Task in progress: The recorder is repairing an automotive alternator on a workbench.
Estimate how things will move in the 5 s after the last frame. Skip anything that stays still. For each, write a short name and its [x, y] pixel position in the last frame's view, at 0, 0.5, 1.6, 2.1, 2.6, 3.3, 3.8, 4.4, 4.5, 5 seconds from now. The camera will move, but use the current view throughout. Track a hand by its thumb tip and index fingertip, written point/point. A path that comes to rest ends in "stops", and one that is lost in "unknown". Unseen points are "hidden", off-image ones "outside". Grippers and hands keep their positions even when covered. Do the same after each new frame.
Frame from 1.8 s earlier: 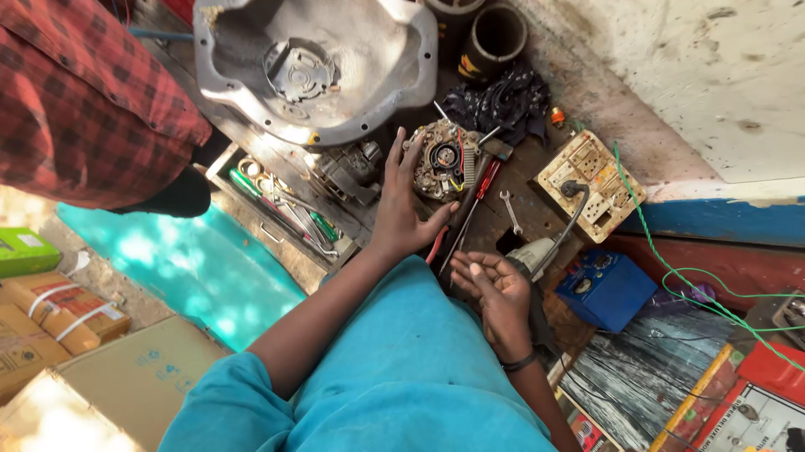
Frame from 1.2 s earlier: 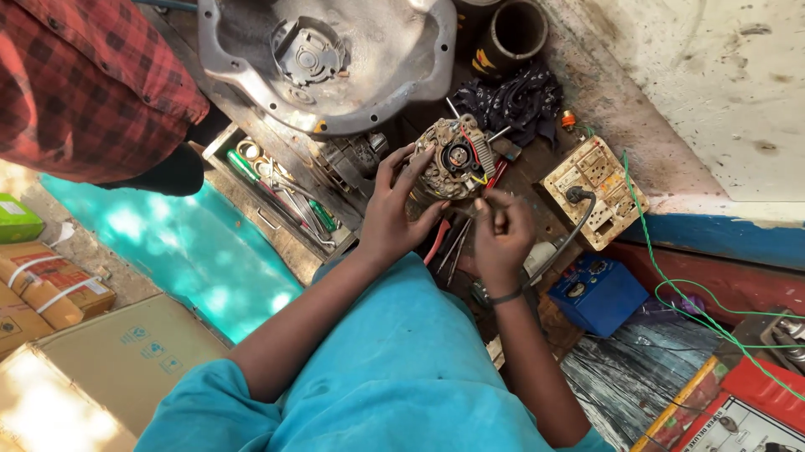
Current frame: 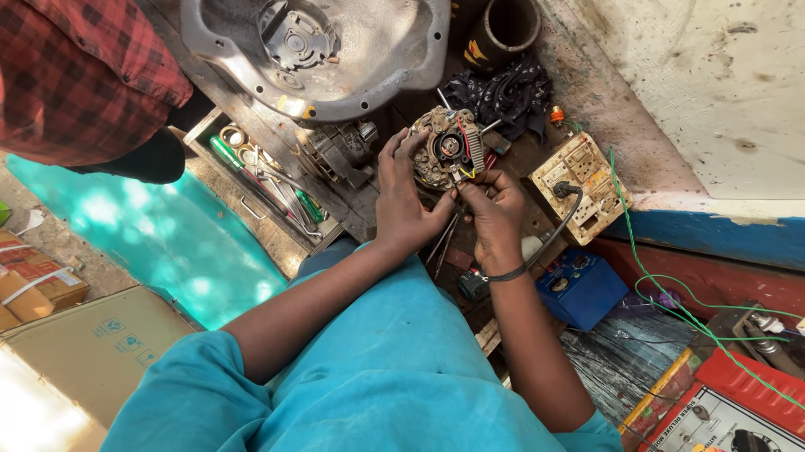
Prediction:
tiny metal screw: [457, 183] [462, 186] [480, 183] [479, 186] [477, 195] [480, 186] [478, 185] [477, 188] [476, 199] [440, 251]
left hand: [453, 193]/[420, 132] [456, 194]/[423, 135] [457, 197]/[434, 147] [456, 200]/[435, 149] [457, 200]/[436, 147] [458, 199]/[438, 146] [458, 198]/[436, 146] [456, 196]/[439, 145] [449, 198]/[437, 141] [432, 243]/[429, 240]
right hand: [463, 184]/[473, 178] [470, 192]/[475, 184] [489, 195]/[484, 185] [479, 199]/[477, 184] [476, 203]/[479, 196] [481, 190]/[482, 191] [478, 190]/[479, 193] [481, 195]/[482, 197] [489, 205]/[487, 209] [447, 264]/[463, 220]

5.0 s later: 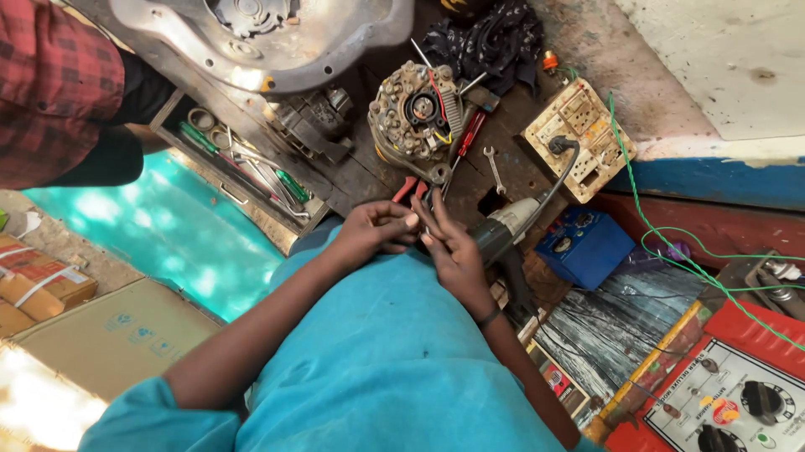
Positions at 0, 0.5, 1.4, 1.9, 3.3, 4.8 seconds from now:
long red-handled screwdriver: [460, 156] [460, 156] [454, 152] [493, 197] [463, 294] [448, 126]
tiny metal screw: [418, 223] [408, 222] [371, 192] [371, 196] [394, 188] [442, 156]
left hand: [409, 216]/[407, 212] [404, 218]/[408, 217] [354, 192]/[367, 195] [348, 194]/[363, 192] [378, 187]/[393, 182] [432, 160]/[439, 163]
right hand: [424, 236]/[436, 189] [410, 232]/[408, 192] [442, 169]/[449, 177] [490, 196]/[495, 183] [453, 229]/[474, 224] [461, 173]/[471, 169]

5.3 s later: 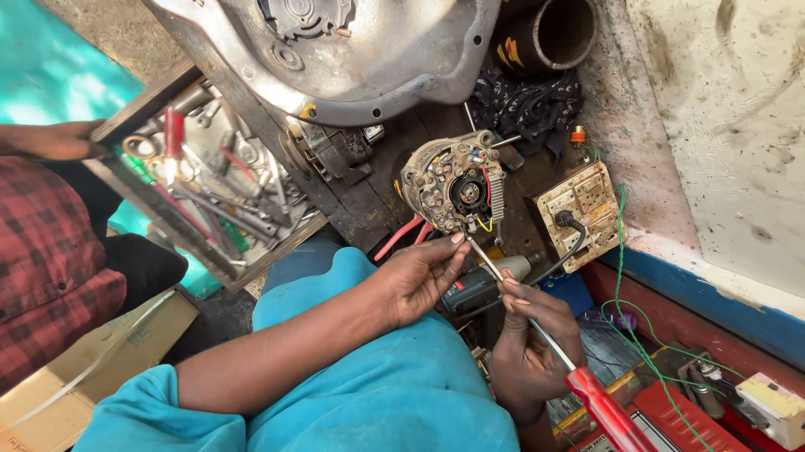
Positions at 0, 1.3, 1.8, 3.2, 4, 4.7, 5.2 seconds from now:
open alternator with red and yellow wires: [453, 183] [453, 183] [476, 184] [478, 195] [477, 197] stops
long red-handled screwdriver: [561, 357] [594, 312] [601, 304] [611, 295] [618, 278] [608, 266] [617, 248]
left hand: [453, 239]/[462, 239] [439, 236]/[437, 235] [470, 243]/[479, 220] [477, 242]/[482, 219] [476, 242]/[483, 217] stops
right hand: [510, 296]/[522, 299] [509, 272]/[534, 266] [521, 268]/[536, 264] [521, 270]/[539, 264] [537, 263]/[548, 252] [523, 251]/[531, 244] [526, 237]/[540, 233]

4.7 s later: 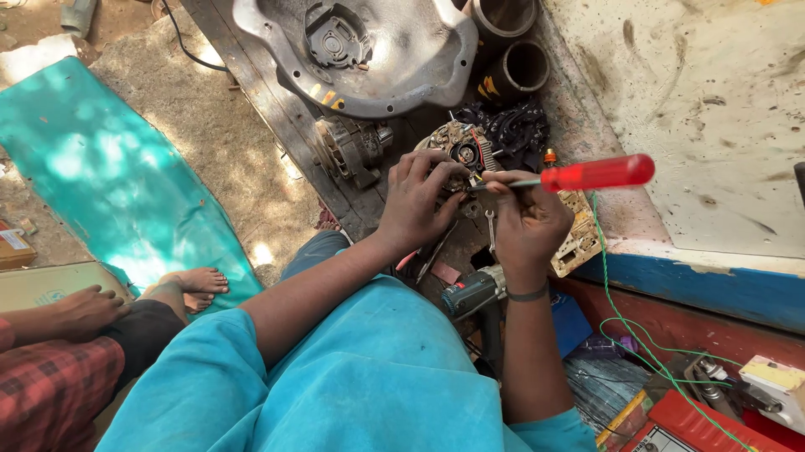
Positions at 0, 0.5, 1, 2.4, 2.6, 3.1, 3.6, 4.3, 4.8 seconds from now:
long red-handled screwdriver: [553, 180] [557, 165] [560, 175] [557, 151] [560, 154] [552, 165] [552, 161] [555, 161] [546, 154]
left hand: [462, 200]/[463, 172] [460, 199]/[463, 169] [461, 202]/[464, 170] [521, 164]/[536, 146] [529, 185]/[531, 151] [514, 175]/[531, 165] [512, 176]/[530, 162] [521, 175]/[516, 156] [523, 174]/[520, 158]
right hand: [494, 180]/[498, 172] [495, 171]/[504, 163] [495, 179]/[500, 173] [594, 140]/[650, 86] [585, 139]/[624, 104] [568, 154]/[605, 102] [550, 146]/[605, 99] [560, 148]/[642, 86] [570, 150]/[631, 84]

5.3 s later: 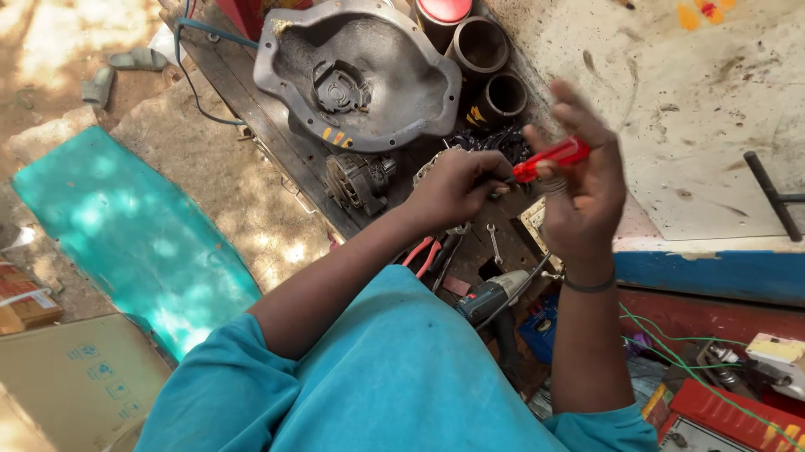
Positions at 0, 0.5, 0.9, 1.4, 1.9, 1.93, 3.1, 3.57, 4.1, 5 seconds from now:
open alternator with red and yellow wires: [431, 171] [455, 180] [469, 186] [464, 187] [463, 188] [463, 188] [473, 190] [480, 195] [483, 191] [487, 186]
long red-handled screwdriver: [522, 173] [529, 176] [532, 182] [536, 180] [537, 184] [536, 184] [539, 187] [544, 194] [542, 191] [554, 181]
left hand: [502, 189]/[509, 175] [503, 195]/[498, 185] [458, 234]/[471, 175] [452, 225]/[470, 179] [452, 226]/[469, 181] [452, 226]/[469, 182] [466, 222]/[487, 176] [478, 229]/[486, 182] [479, 219]/[486, 181] [481, 223]/[488, 179]
right hand: [536, 156]/[561, 108] [544, 165]/[586, 104] [554, 166]/[585, 118] [557, 172]/[588, 133] [557, 171]/[589, 136] [558, 171]/[589, 137] [555, 177]/[586, 140] [564, 183]/[593, 146] [548, 184]/[591, 134] [526, 172]/[580, 123]

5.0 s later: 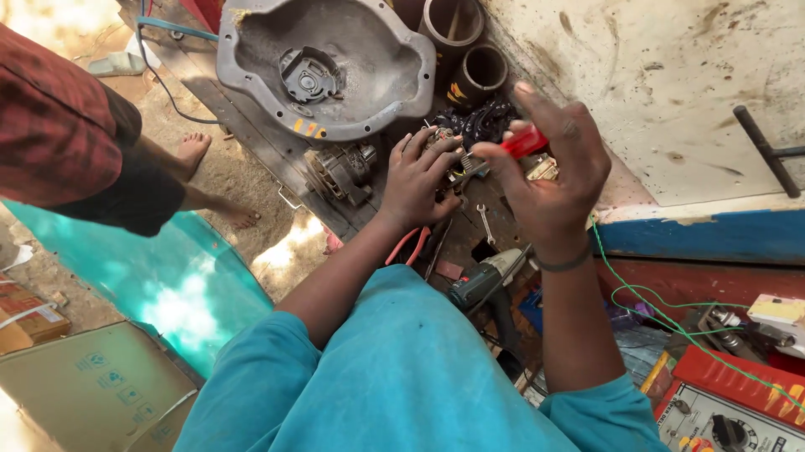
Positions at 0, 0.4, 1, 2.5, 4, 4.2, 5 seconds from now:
long red-handled screwdriver: [506, 151] [509, 154] [512, 148] [488, 143] hidden hidden [480, 154]
right hand: [477, 143]/[525, 85] [490, 157]/[546, 90] [512, 124]/[573, 68] [555, 90]/[526, 129] [518, 148]/[481, 183] [526, 121]/[496, 166] [547, 124]/[538, 168]

